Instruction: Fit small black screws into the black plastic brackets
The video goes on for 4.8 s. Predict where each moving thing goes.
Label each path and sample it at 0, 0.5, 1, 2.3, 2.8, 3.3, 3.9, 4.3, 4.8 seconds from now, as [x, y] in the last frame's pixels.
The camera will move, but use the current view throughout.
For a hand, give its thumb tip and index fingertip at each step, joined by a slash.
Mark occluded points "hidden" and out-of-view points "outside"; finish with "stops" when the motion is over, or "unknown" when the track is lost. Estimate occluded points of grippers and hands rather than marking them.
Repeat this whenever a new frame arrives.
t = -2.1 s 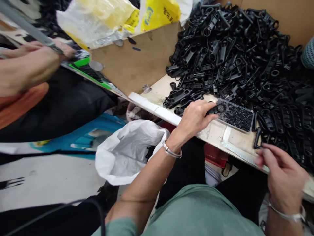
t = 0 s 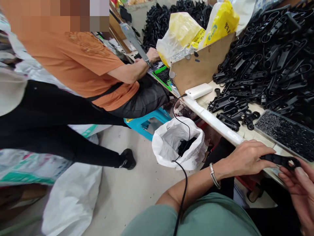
black plastic bracket: [280, 161] [287, 165] [294, 160] hidden [304, 162] [307, 163] outside outside outside
left hand: [233, 169]/[228, 155] [231, 168]/[224, 158] [232, 165]/[227, 154] [86, 120]/[127, 100] [229, 162]/[229, 165] [228, 162]/[231, 160] [238, 168]/[245, 166] [235, 169]/[242, 167] [233, 168]/[239, 167]

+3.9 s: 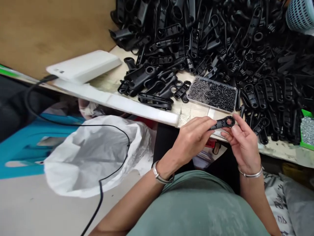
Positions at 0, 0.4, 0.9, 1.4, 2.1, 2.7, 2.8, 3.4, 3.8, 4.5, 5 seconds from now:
black plastic bracket: [222, 123] [216, 122] [215, 121] [212, 117] [213, 114] stops
left hand: [168, 129]/[172, 126] [167, 131]/[171, 127] [166, 130]/[170, 128] [159, 127]/[163, 132] [130, 95]/[132, 100] [152, 85]/[154, 93] [152, 86]/[153, 94] [146, 85]/[151, 84] [154, 86]/[149, 83] [148, 85]/[151, 82] [164, 93]/[158, 91]
right hand: [186, 126]/[188, 116] [182, 125]/[183, 118] [179, 125]/[181, 118] [178, 124]/[179, 118] [163, 98]/[164, 99] [172, 98]/[170, 100] [172, 98]/[171, 101] [169, 95]/[165, 95] [166, 93]/[165, 92] [162, 91]/[165, 88] [171, 97]/[173, 94]

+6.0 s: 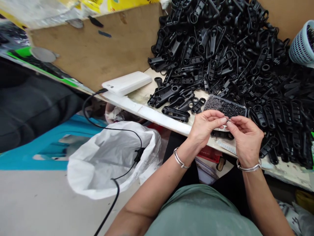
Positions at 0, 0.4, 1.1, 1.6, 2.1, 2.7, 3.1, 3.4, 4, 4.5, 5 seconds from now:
black plastic bracket: [222, 134] [222, 134] [222, 134] [218, 135] [216, 137] [215, 136] [214, 134] [214, 134] [220, 140] [225, 141] [213, 129]
left hand: [185, 121]/[177, 118] [188, 124]/[182, 122] [187, 127]/[187, 128] [171, 137]/[172, 136] [173, 140]/[174, 139] [174, 139]/[176, 140] [174, 141]/[180, 141] [176, 142]/[179, 143] [173, 139]/[179, 140] [174, 143]/[183, 140] [178, 144]/[181, 141]

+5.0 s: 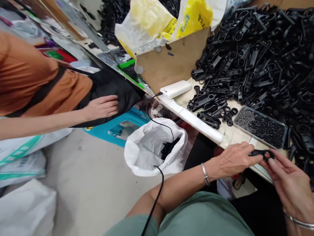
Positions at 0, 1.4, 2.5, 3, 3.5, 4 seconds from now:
black plastic bracket: [261, 155] [295, 181] outside hidden hidden hidden
black plastic bracket: [209, 120] [209, 120] [209, 120] [212, 126] [219, 122] [265, 156]
left hand: [209, 160]/[212, 157] [200, 151]/[219, 150] [158, 117]/[159, 116] [166, 122]/[162, 128] [179, 114]/[175, 120] [211, 147]/[206, 142]
right hand: [223, 158]/[225, 151] [237, 148]/[227, 139] [270, 159]/[274, 157] unknown

